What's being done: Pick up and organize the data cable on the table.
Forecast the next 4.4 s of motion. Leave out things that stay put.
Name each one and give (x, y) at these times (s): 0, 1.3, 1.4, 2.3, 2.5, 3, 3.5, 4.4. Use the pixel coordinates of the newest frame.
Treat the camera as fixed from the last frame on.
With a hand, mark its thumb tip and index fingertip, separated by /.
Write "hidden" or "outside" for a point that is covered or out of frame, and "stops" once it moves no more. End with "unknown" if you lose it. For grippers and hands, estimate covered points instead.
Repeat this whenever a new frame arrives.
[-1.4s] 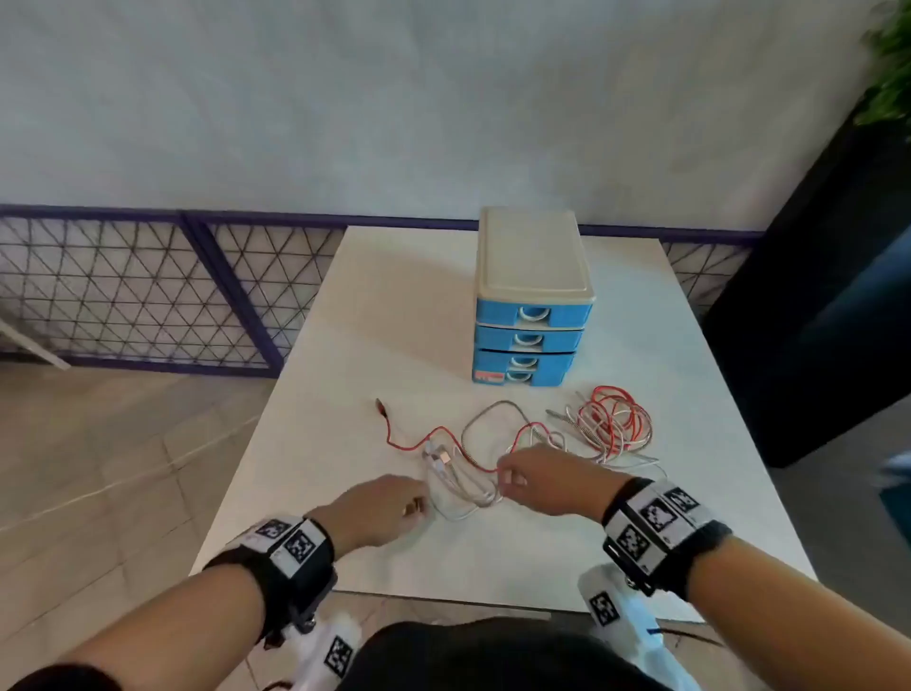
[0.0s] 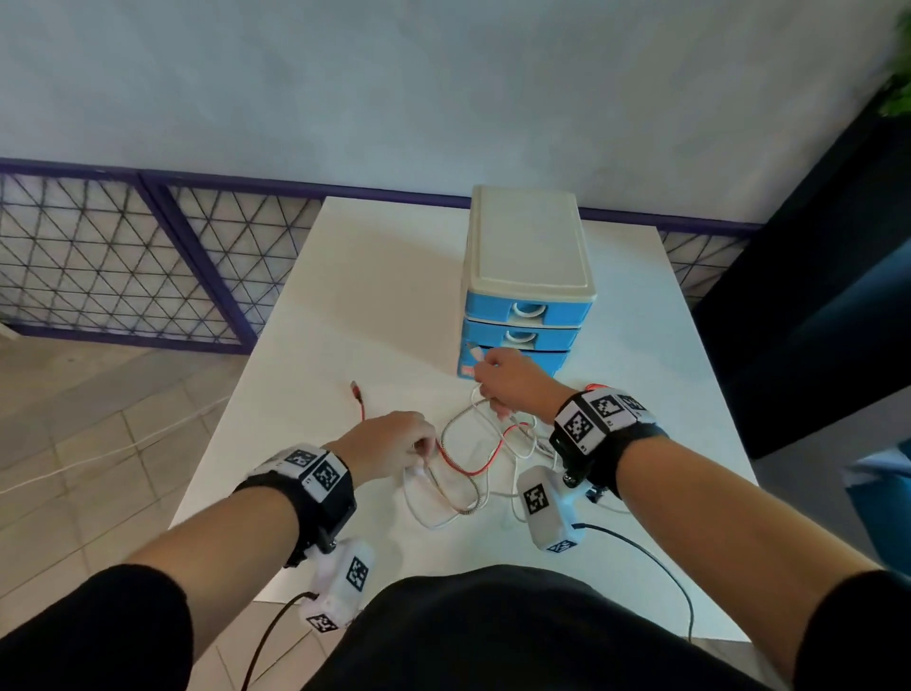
bunch of red and white data cables: (481, 449) (491, 441) (496, 441) (489, 434) (480, 426) (501, 448) (479, 431) (492, 444)
left hand: (417, 460)/(426, 458) (460, 447)/(453, 429) (451, 470)/(447, 468) (438, 446)/(441, 447) (450, 379)/(441, 366) (403, 466)/(397, 466) (449, 393)/(452, 397) (404, 363)/(409, 387)
right hand: (478, 370)/(482, 377) (465, 367)/(472, 395) (467, 366)/(471, 396) (464, 365)/(469, 379) (453, 373)/(457, 392) (472, 391)/(483, 408) (454, 383)/(446, 406) (477, 373)/(474, 390)

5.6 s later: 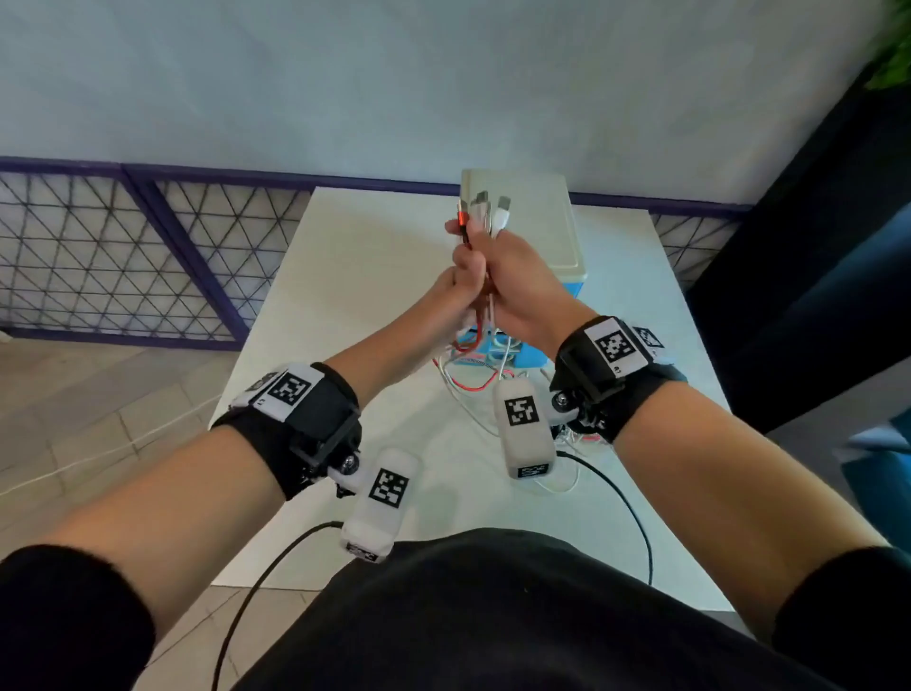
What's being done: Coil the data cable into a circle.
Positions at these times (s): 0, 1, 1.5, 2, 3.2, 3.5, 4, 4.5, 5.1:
bunch of red and white data cables: (481, 342) (500, 400) (491, 408) (487, 415) (487, 384) (487, 370) (472, 373) (463, 376) (456, 399)
left hand: (491, 247)/(502, 289) (500, 302)/(476, 342) (456, 290)/(434, 337) (447, 273)/(432, 316) (485, 267)/(469, 243) (473, 233)/(452, 228) (437, 236)/(446, 296) (433, 246)/(430, 291) (443, 274)/(439, 302)
right hand: (468, 220)/(450, 236) (558, 168)/(543, 181) (578, 172)/(560, 182) (590, 162)/(567, 173) (470, 228)/(458, 277) (469, 282)/(458, 283) (473, 269)/(464, 273) (487, 241)/(477, 257) (498, 246)/(490, 265)

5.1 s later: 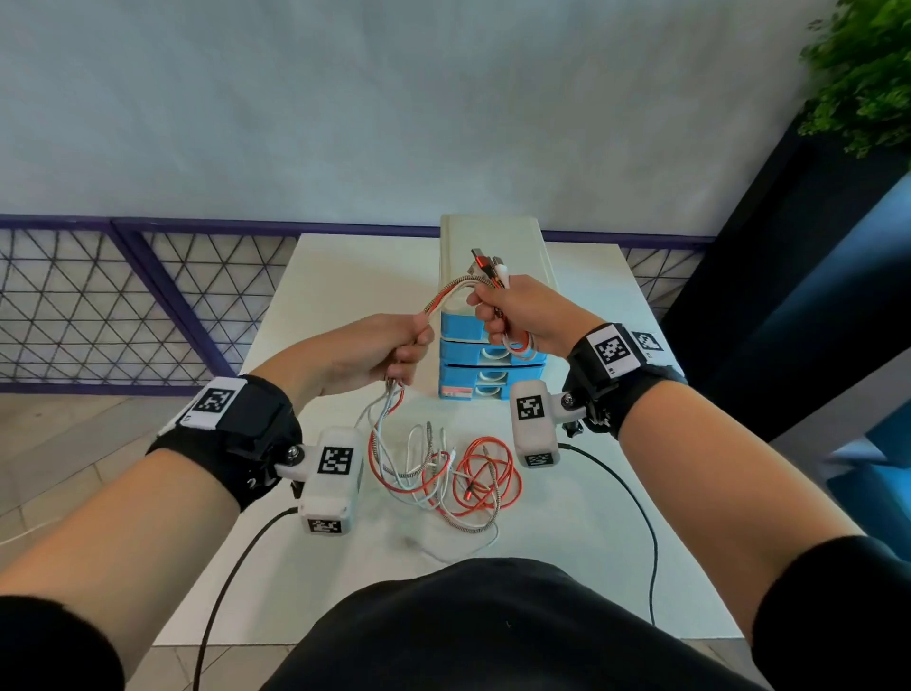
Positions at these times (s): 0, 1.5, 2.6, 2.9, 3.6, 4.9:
bunch of red and white data cables: (444, 435) (447, 420) (476, 350) (481, 350) (472, 331) (478, 332)
left hand: (426, 314)/(424, 341) (495, 351)/(469, 388) (455, 294)/(445, 294) (455, 298)/(449, 335) (443, 293)/(450, 319) (448, 299)/(455, 328)
right hand: (477, 286)/(470, 304) (485, 232)/(477, 263) (446, 338)/(423, 334) (457, 337)/(446, 343) (450, 275)/(449, 290) (443, 264)/(445, 300)

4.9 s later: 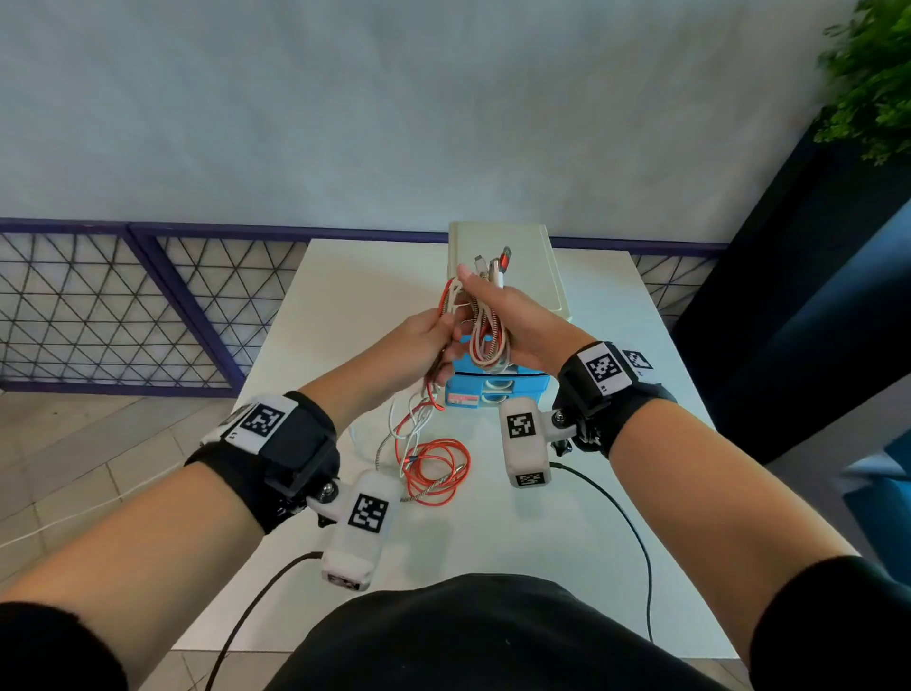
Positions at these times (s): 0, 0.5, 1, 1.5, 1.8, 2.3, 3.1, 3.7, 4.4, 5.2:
bunch of red and white data cables: (484, 342) (491, 357) (474, 336) (483, 328) (487, 344) (511, 335) (484, 355) (496, 334) (473, 342) (480, 317)
left hand: (454, 308)/(461, 337) (488, 330)/(490, 356) (497, 352)/(473, 398) (493, 352)/(469, 394) (500, 358)/(475, 409) (448, 372)/(434, 409) (467, 325)/(432, 293) (439, 319)/(438, 347) (481, 352)/(472, 380) (483, 351)/(474, 397)
right hand: (450, 273)/(451, 310) (451, 299)/(460, 324) (469, 284)/(456, 293) (477, 275)/(481, 296) (479, 272)/(488, 294) (518, 243)/(527, 264) (446, 306)/(444, 342) (470, 280)/(465, 300) (446, 299)/(451, 319) (482, 265)/(480, 275)

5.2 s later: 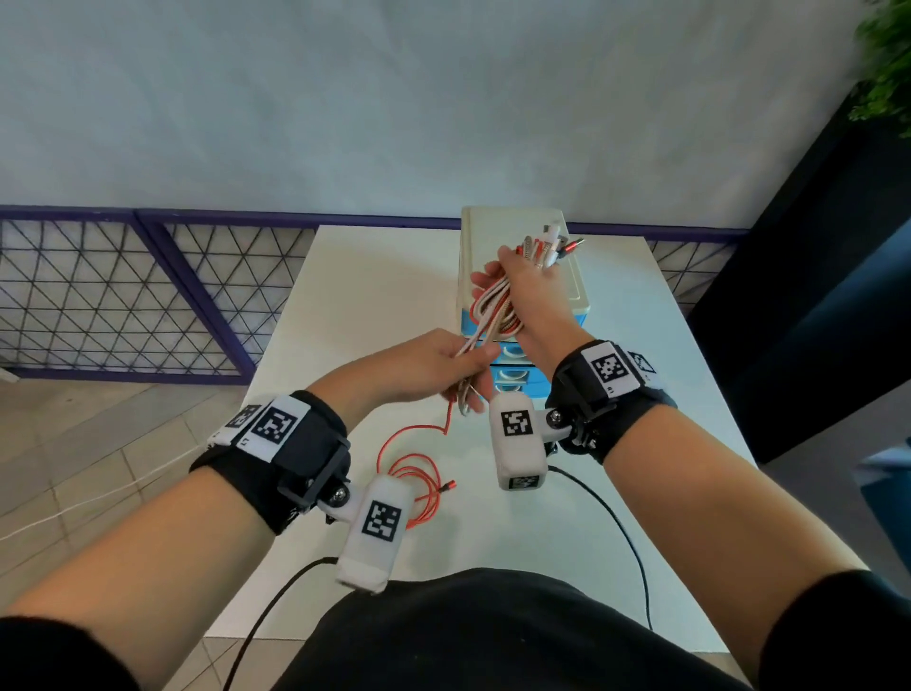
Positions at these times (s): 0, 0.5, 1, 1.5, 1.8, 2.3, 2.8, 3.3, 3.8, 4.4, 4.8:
bunch of red and white data cables: (498, 306) (513, 304) (527, 305) (527, 303) (513, 318) (512, 330) (526, 320) (527, 324) (524, 329) (516, 318) (516, 311)
left hand: (501, 342)/(492, 390) (481, 299)/(487, 373) (489, 354)/(472, 395) (476, 360)/(481, 356) (494, 362)/(458, 296) (496, 375)/(506, 254) (445, 251)/(458, 204) (436, 267)/(494, 248) (455, 277)/(450, 265) (478, 280)/(485, 278) (474, 260)/(480, 273)
right hand: (499, 252)/(497, 263) (515, 237)/(529, 251) (510, 238)/(520, 250) (490, 261)/(491, 272) (467, 292)/(466, 305) (469, 330)/(466, 317) (489, 293)/(492, 298) (479, 302)/(490, 309) (474, 313)/(477, 317) (494, 290)/(489, 286) (490, 287)/(496, 279)

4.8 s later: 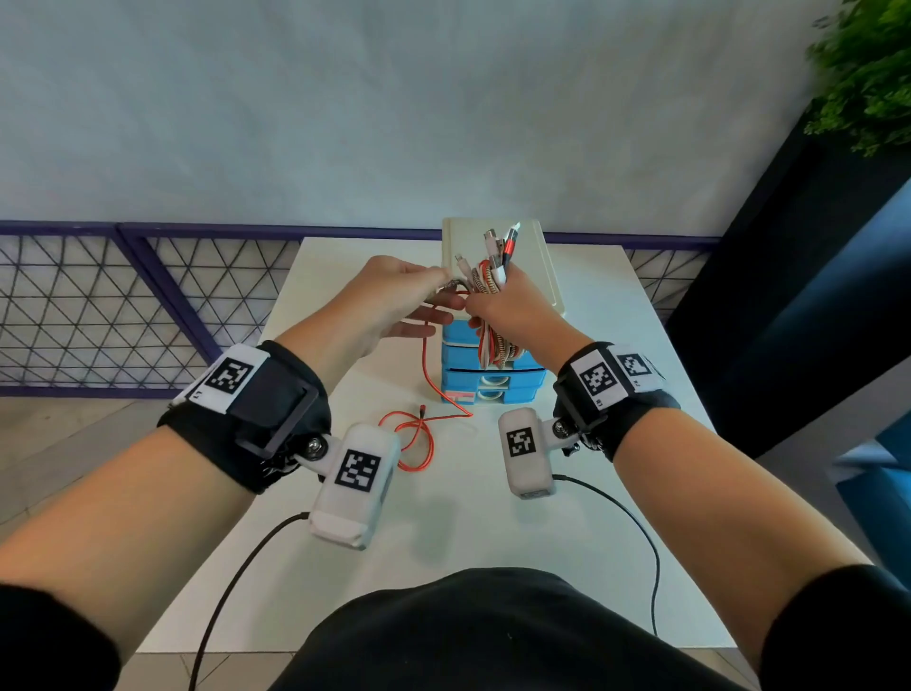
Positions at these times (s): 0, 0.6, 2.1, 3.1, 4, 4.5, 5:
bunch of red and white data cables: (492, 316) (482, 316) (494, 310) (510, 297) (486, 340) (491, 321) (509, 295)
left hand: (450, 268)/(456, 281) (477, 287)/(477, 284) (497, 331)/(480, 320) (439, 326)/(436, 335) (461, 304)/(480, 332) (468, 317)/(476, 340) (441, 359)/(440, 365)
right hand: (467, 295)/(473, 286) (466, 255)/(438, 288) (469, 283)/(469, 294) (478, 266)/(474, 271) (457, 276)/(462, 324) (470, 293)/(467, 302) (481, 271)/(478, 271)

